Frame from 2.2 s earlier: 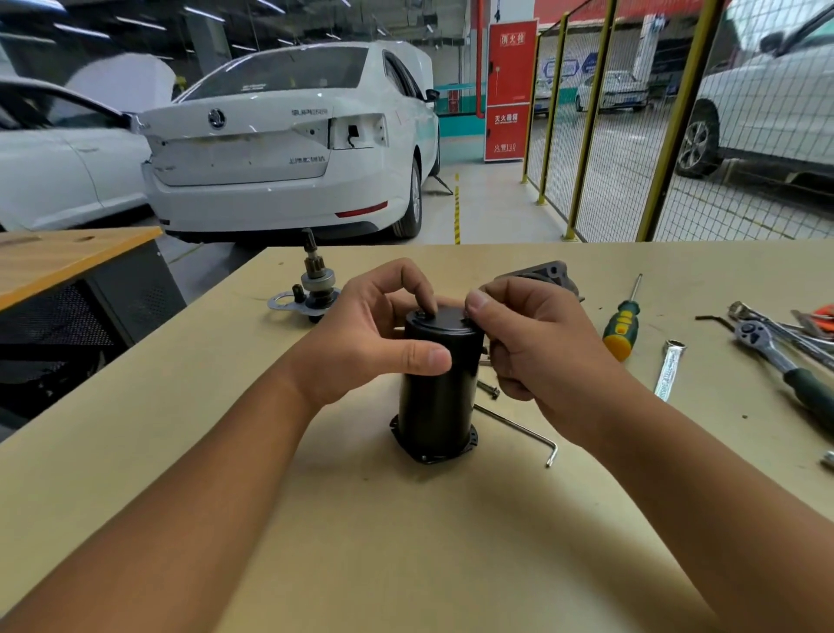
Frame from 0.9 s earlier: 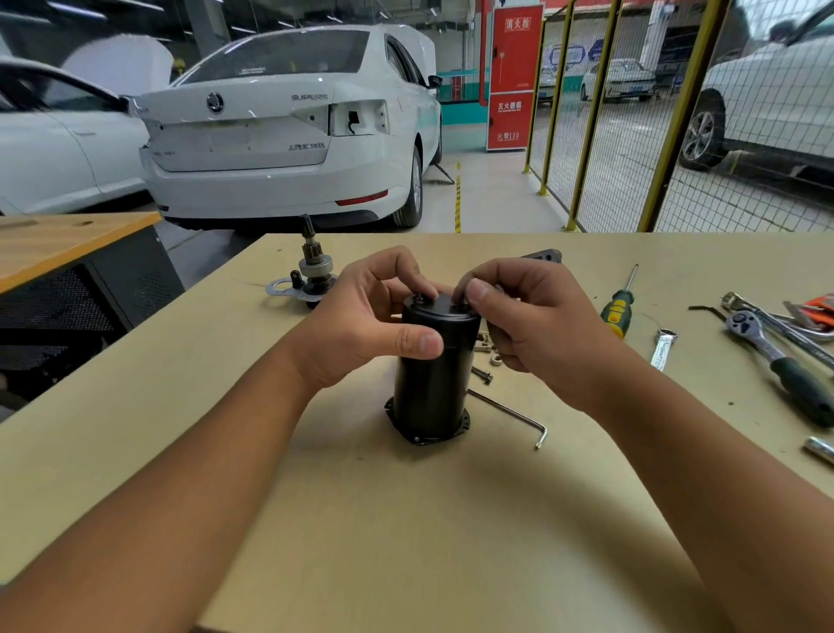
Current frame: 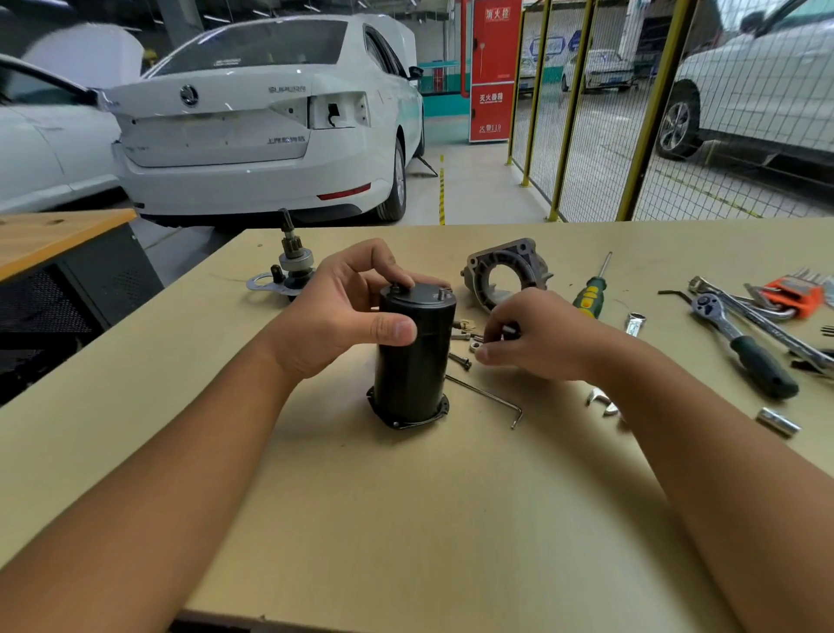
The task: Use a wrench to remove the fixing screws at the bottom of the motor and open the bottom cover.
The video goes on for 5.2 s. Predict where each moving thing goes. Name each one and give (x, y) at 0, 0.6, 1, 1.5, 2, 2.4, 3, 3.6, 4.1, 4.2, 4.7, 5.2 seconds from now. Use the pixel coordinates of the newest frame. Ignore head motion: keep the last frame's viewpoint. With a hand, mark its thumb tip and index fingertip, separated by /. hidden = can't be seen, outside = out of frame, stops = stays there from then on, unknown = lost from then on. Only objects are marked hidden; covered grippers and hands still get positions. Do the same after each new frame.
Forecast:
black cylindrical motor body: (412, 363) (412, 364) (421, 374) (425, 376) (426, 376) (430, 376) (443, 391) (428, 375) (415, 378) (415, 378) (414, 377) (413, 370)
black round motor end cover: (418, 299) (420, 298) (440, 306) (454, 312) (457, 314) (461, 314) (472, 324) (450, 319) (432, 312) (430, 311) (435, 315) (438, 314)
slim silver socket wrench: (507, 332) (519, 268) (456, 268) (458, 259) (460, 262) (458, 264) (442, 269) (425, 275) (416, 249) (416, 249) (419, 259) (429, 234)
small metal nut: (477, 352) (474, 376) stops
small metal nut: hidden (399, 288) (421, 289) hidden hidden hidden hidden hidden hidden hidden hidden hidden
thin black flange plate: (408, 415) (407, 415) (412, 419) (418, 420) (418, 420) (418, 420) (428, 431) (418, 428) (407, 423) (405, 424) (399, 424) (396, 421)
left hand: (424, 323)/(400, 288) (434, 323)/(436, 279) (465, 337)/(459, 295) (483, 347)/(469, 297) (481, 350)/(471, 298) (486, 351)/(472, 303) (507, 356)/(474, 300) (473, 370)/(457, 301) (464, 365)/(457, 290) (460, 360)/(457, 287) (444, 347)/(454, 274) (412, 271)/(439, 265)
right hand: (472, 352)/(486, 351) (519, 225)/(511, 209) (481, 228)/(485, 224) (480, 217)/(482, 214) (477, 218)/(480, 204) (471, 223)/(461, 210) (480, 142)/(511, 209) (391, 189)/(396, 241) (407, 268)/(389, 256) (403, 278)/(388, 264) (407, 290)/(412, 280) (396, 273)/(388, 253)

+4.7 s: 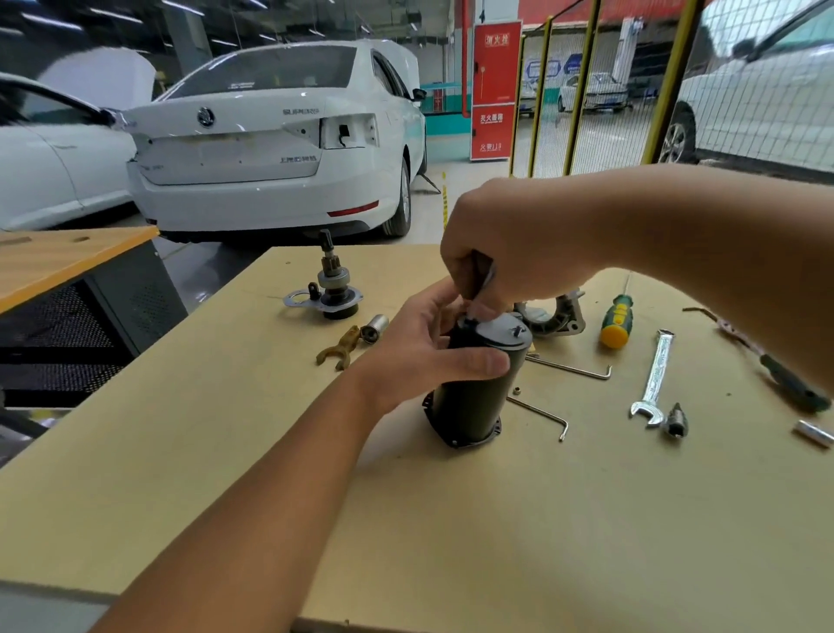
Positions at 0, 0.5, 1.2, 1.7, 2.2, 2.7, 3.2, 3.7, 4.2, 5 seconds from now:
black round motor end cover: (494, 333) (497, 332) (498, 333) (499, 332) (495, 332) (499, 336) (478, 327) (475, 328) (484, 331) (483, 326)
slim silver socket wrench: (481, 281) (492, 259) (484, 289) (481, 296) (493, 265) (504, 274) (482, 272) (478, 268) (492, 280) (474, 269)
left hand: (507, 363)/(509, 294) (474, 292)/(497, 286) (485, 301)/(500, 293) (471, 296)/(495, 289) (459, 298)/(489, 297) (464, 317)/(481, 309) (479, 340)/(495, 301) (480, 381)/(477, 282) (478, 381)/(458, 295) (478, 376)/(461, 294)
right hand: (467, 309)/(476, 300) (458, 294)/(453, 275) (446, 269)/(500, 282) (449, 274)/(505, 288) (478, 281)/(479, 273) (501, 263)/(518, 259) (506, 282)/(468, 278) (454, 294)/(463, 299) (459, 299)/(458, 302) (460, 288)/(455, 291)

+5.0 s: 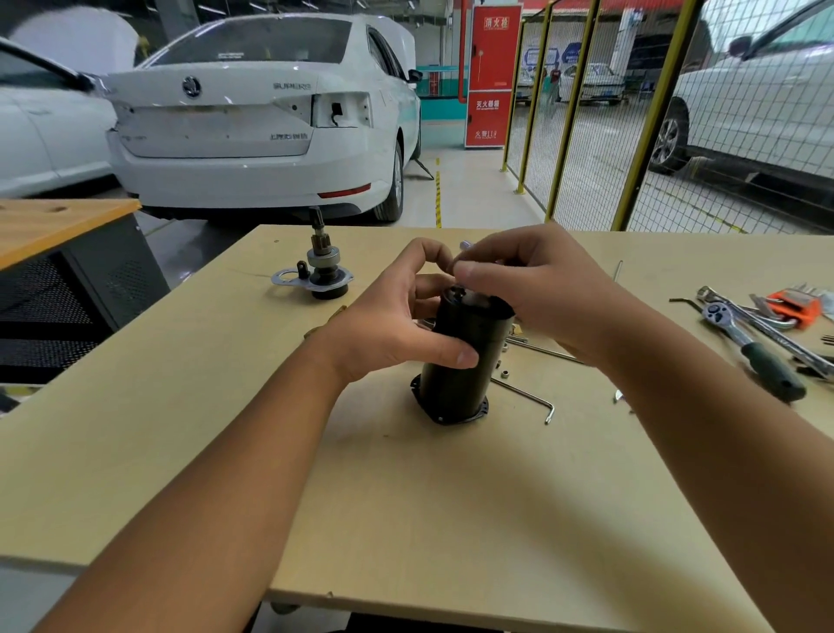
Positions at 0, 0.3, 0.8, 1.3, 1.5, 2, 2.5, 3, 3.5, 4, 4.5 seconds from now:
black cylindrical motor body: (461, 363) (460, 364) (462, 362) (461, 360) (461, 362) (464, 362) (466, 364) (463, 372) (457, 392) (453, 394) (449, 393)
black round motor end cover: (476, 308) (473, 309) (477, 305) (475, 303) (475, 303) (477, 305) (483, 310) (491, 316) (500, 329) (496, 333) (493, 336)
slim silver socket wrench: (469, 249) (477, 263) (516, 231) (542, 342) (543, 349) (563, 328) (563, 354) (577, 388) stops
small metal nut: (456, 281) (473, 308) (496, 344) (514, 372) stops
thin black flange plate: (450, 411) (450, 411) (449, 410) (452, 411) (452, 411) (453, 414) (454, 415) (442, 422) (438, 429) (434, 433) (428, 436)
left hand: (469, 357)/(455, 275) (468, 357)/(456, 276) (469, 355)/(454, 276) (468, 340)/(469, 278) (471, 345)/(471, 279) (474, 349)/(474, 273) (479, 357)/(495, 304) (502, 374)/(508, 338) (512, 401)/(509, 368) (501, 406)/(510, 373) (502, 406)/(508, 373)
right hand: (454, 268)/(449, 271) (457, 277)/(447, 280) (484, 244)/(485, 247) (505, 366)/(515, 359) (503, 366)/(511, 357) (550, 335)/(537, 298) (539, 354)/(537, 342) (544, 298)/(513, 277) (480, 334)/(480, 314) stops

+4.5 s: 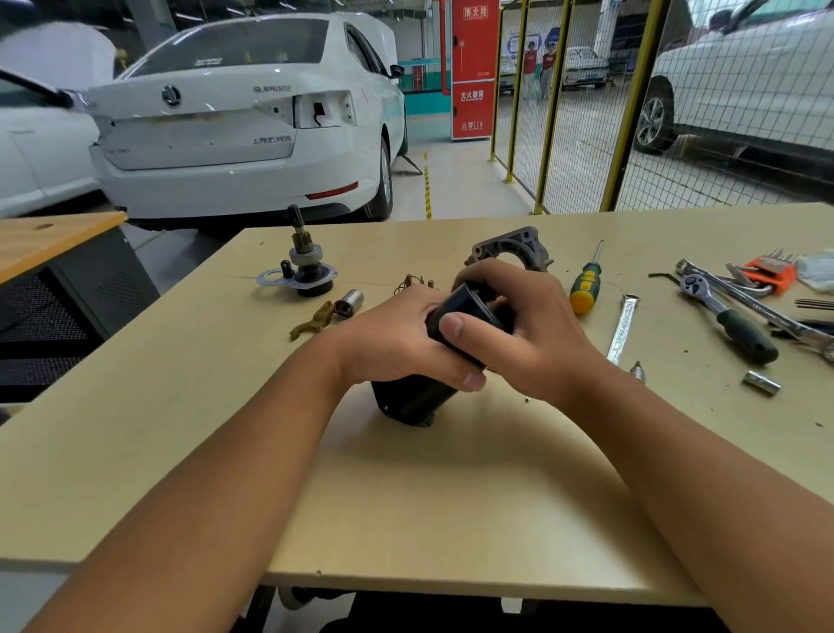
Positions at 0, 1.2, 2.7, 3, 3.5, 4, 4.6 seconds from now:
black cylindrical motor body: (425, 375) (400, 335) (401, 284) (402, 279) (328, 258) (253, 268) (271, 278)
black round motor end cover: (465, 317) (505, 306) (418, 375) stops
thin black flange plate: (407, 416) (395, 390) (432, 314) (431, 313) (454, 325) (497, 322) (558, 294)
left hand: (477, 383)/(481, 351) (422, 336)/(435, 309) (393, 227)/(416, 263) (400, 222)/(409, 253) (336, 209)/(332, 220) (299, 253)/(254, 253) (306, 283)/(257, 253)
right hand: (449, 312)/(452, 292) (477, 289)/(487, 270) (433, 305)/(427, 327) (435, 305)/(432, 329) (440, 298)/(445, 338) (481, 316)/(490, 310) (537, 287)/(547, 285)

